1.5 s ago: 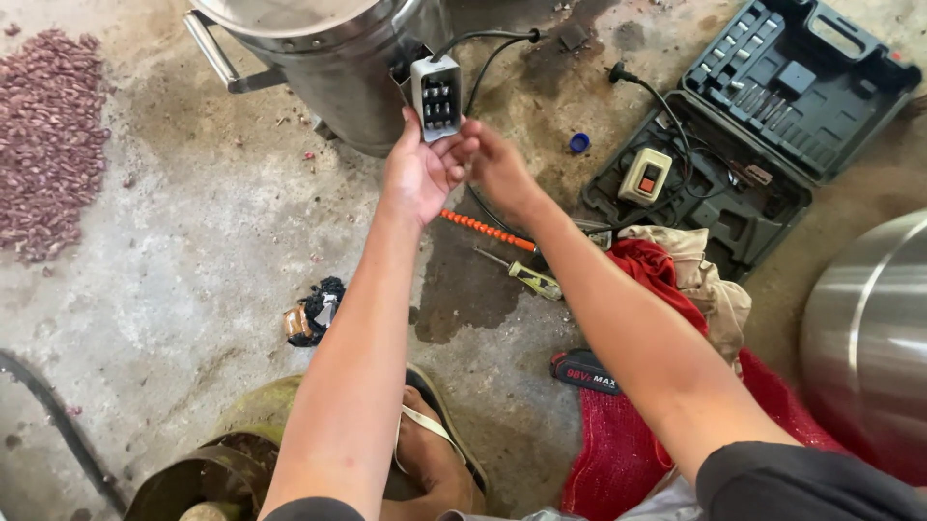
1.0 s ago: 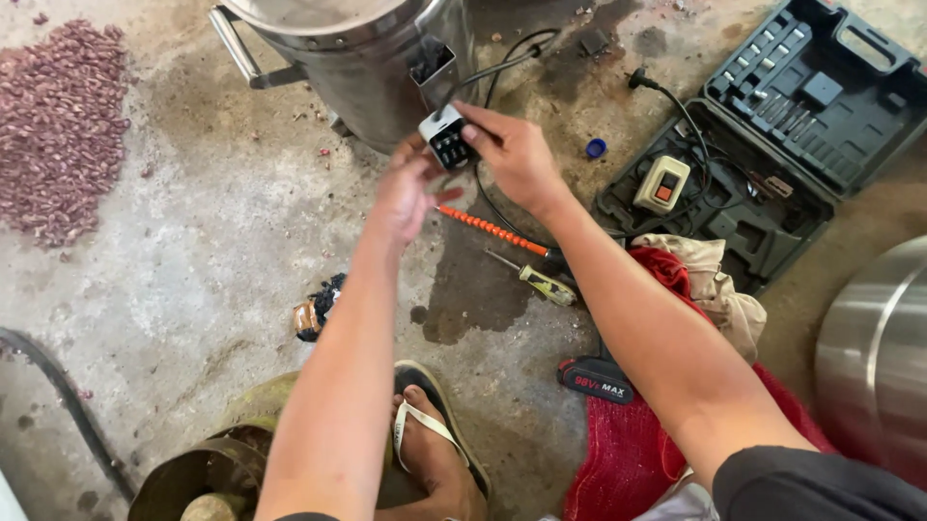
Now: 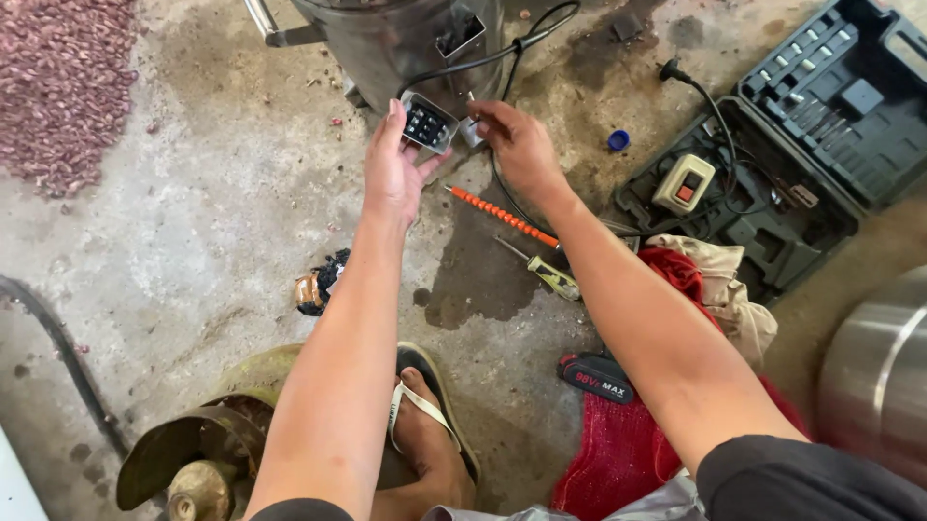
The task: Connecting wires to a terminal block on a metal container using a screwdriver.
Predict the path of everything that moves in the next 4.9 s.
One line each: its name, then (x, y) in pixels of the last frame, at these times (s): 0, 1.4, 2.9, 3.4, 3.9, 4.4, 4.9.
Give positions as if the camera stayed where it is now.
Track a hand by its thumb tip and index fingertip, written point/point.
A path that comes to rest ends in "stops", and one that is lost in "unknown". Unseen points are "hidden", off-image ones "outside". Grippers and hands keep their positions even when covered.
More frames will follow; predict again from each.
black terminal block: (426, 126) (444, 112) (483, 148) (483, 138) (480, 147) (501, 148) (499, 145)
grey metal switch housing: (426, 123) (442, 109) (478, 132) (484, 118) (487, 118) (481, 130) (482, 113)
black power cable: (471, 65) (458, 37) (527, 45) (535, 66) (541, 66) (536, 49) (540, 46)
left hand: (393, 104)/(414, 103) (404, 90)/(428, 93) (475, 106)/(476, 96) (468, 95)/(478, 91) (483, 108)/(482, 94) (476, 108)/(492, 108) (475, 92)/(481, 79)
right hand: (480, 126)/(475, 104) (480, 132)/(479, 86) (475, 94)/(483, 93) (495, 134)/(500, 121) (482, 122)/(486, 127) (497, 105)/(488, 107) (504, 112)/(494, 119)

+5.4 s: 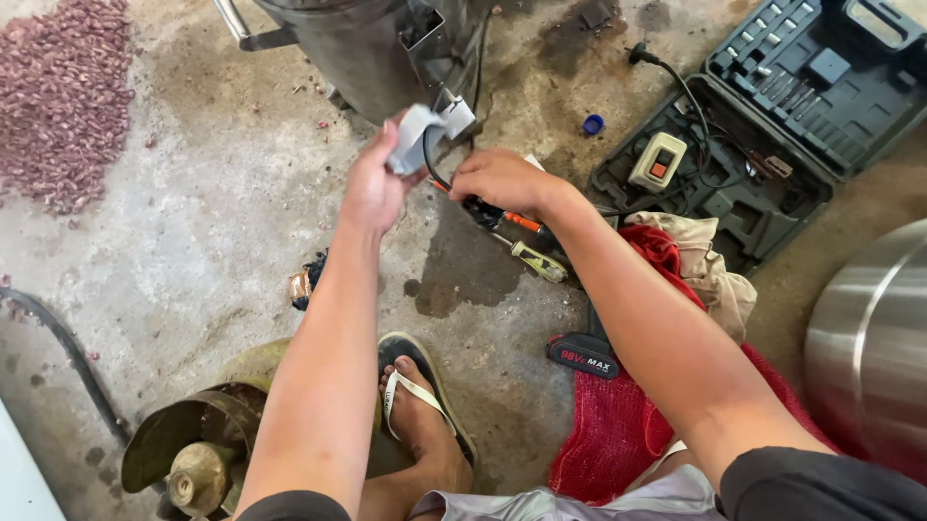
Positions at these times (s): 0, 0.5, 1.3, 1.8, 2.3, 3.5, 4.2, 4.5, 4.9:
black terminal block: (482, 211) (463, 181) (427, 124) (414, 126) (416, 130) (419, 140) stops
grey metal switch housing: (414, 140) (424, 173) (439, 142) (449, 120) hidden hidden hidden hidden hidden
black power cable: (479, 65) (458, 73) (479, 60) (477, 55) (486, 67) (473, 82) (474, 89) stops
left hand: (388, 123)/(411, 114) (395, 181)/(395, 159) (437, 165)/(427, 67) (419, 153)/(411, 115) (420, 153)/(414, 111) (428, 151)/(414, 125) (431, 145)/(407, 126) stops
right hand: (457, 194)/(458, 195) (443, 198)/(451, 191) (411, 134)/(424, 113) (464, 130)/(462, 102) (454, 121)/(446, 114) (450, 131)/(446, 125) stops

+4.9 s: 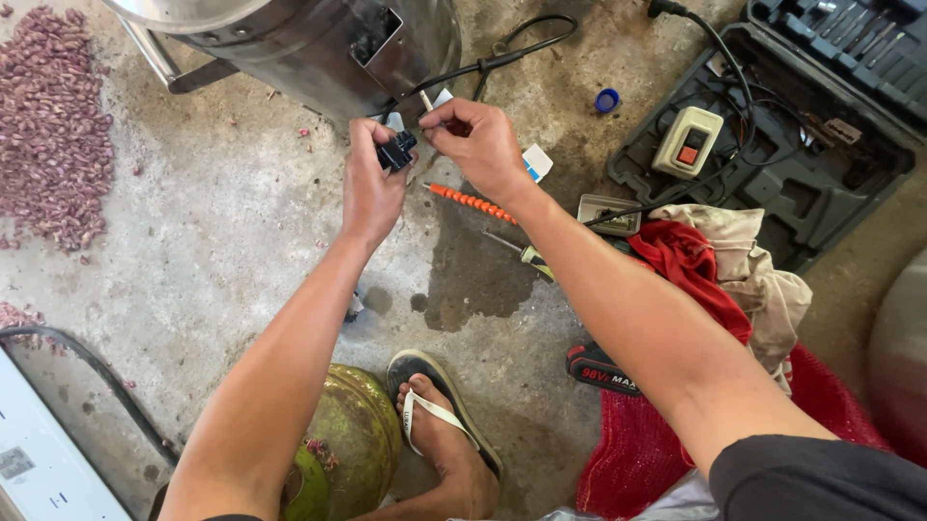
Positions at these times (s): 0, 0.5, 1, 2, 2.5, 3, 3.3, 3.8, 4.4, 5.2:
black terminal block: (397, 151) (397, 150) (400, 140) (400, 136) (403, 135) (403, 133) (403, 135) (404, 135) (404, 133) (412, 131)
black power cable: (455, 72) (454, 72) (449, 63) (443, 58) (442, 56) (442, 56) (442, 54) stops
left hand: (416, 153)/(380, 138) (417, 154)/(382, 138) (421, 162)/(395, 140) (420, 162)/(406, 142) (421, 160)/(417, 144) (422, 158)/(422, 135) (424, 161)/(424, 130) (424, 158)/(419, 113) (427, 157)/(426, 130) (436, 147)/(422, 127)
right hand: (428, 132)/(426, 126) (424, 134)/(422, 130) (433, 130)/(428, 122) (432, 127)/(429, 117) (433, 125)/(428, 117) (430, 126)/(429, 119) (432, 127)/(427, 122) (434, 124)/(428, 125) (431, 123)/(430, 123) (440, 110)/(453, 92)

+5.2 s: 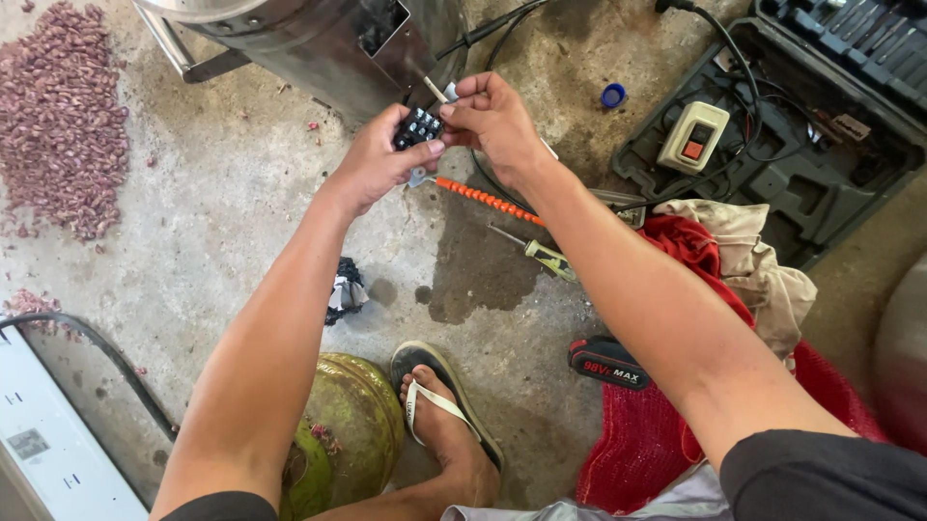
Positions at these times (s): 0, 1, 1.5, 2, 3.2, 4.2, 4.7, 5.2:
left hand: (442, 144)/(429, 125) (445, 144)/(433, 131) (446, 143)/(432, 128) (444, 140)/(433, 121) (421, 116)/(433, 110) (429, 120)/(438, 113) (429, 120)/(447, 112) (438, 112)/(449, 119)

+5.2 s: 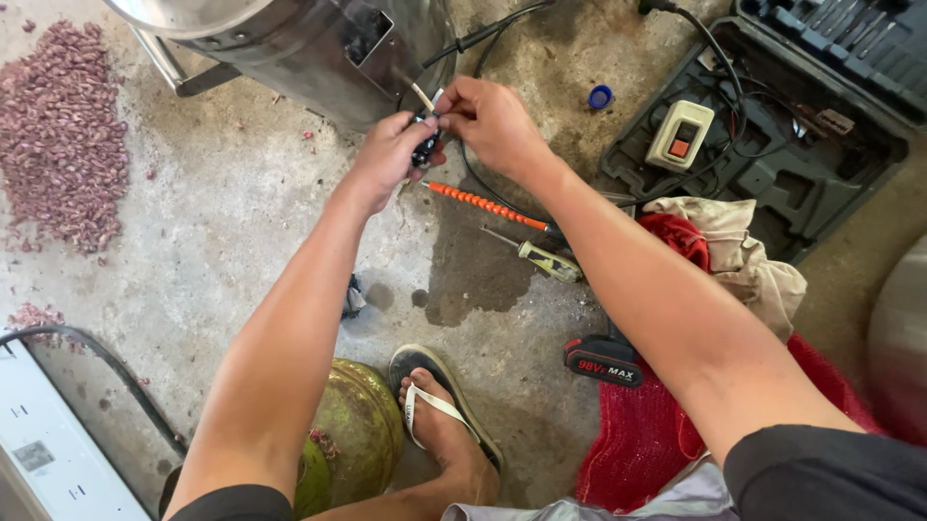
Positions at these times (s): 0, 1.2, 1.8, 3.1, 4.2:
black terminal block: (424, 143) (423, 136) (419, 140) (423, 131) (440, 114)
yellow-handled screwdriver: (536, 256) (536, 256) (536, 256) (527, 255) (536, 225)
black power cable: (442, 54) (434, 48) (428, 51) (413, 35) (424, 17)
white-sleeved wire: (423, 97) (417, 94) (411, 95) (398, 90) hidden
left hand: (430, 121)/(442, 127) (424, 108)/(435, 118) (418, 108)/(430, 113) (411, 92)/(425, 100) (422, 77)/(437, 87)
right hand: (442, 121)/(445, 111) (454, 109)/(441, 101) (459, 118)/(435, 104) (523, 288)/(540, 258) (521, 246)/(548, 213)

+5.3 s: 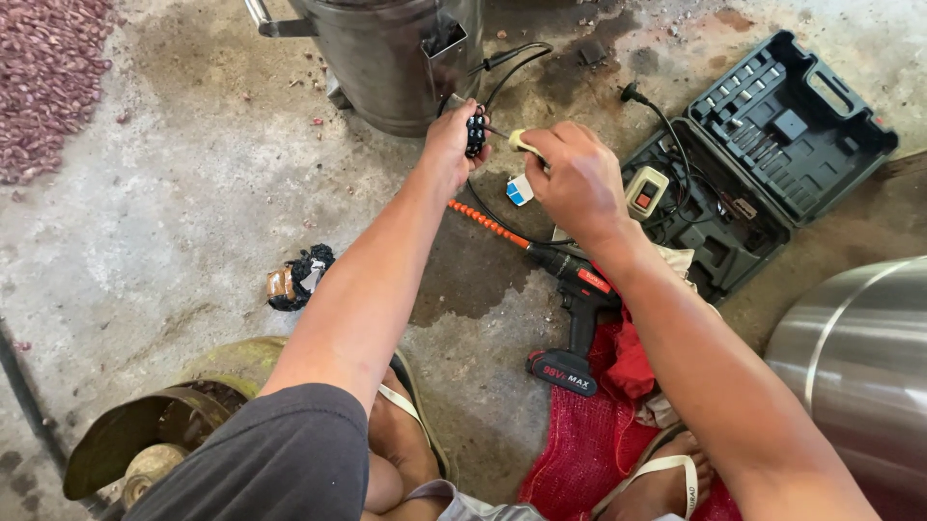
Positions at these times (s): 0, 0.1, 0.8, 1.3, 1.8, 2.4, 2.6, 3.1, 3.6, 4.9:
yellow-handled screwdriver: (521, 140) (522, 140) (518, 140) (517, 144) (512, 144) (504, 148) (506, 143) (501, 154) (503, 150) (507, 147)
right hand: (528, 158)/(525, 141) (528, 158)/(524, 143) (528, 159)/(520, 152) (515, 157)/(531, 152) (522, 158)/(533, 139) (509, 162)/(528, 143) (510, 154)/(521, 154) (503, 155)/(520, 167) (510, 158)/(522, 168) (518, 168)/(523, 152)

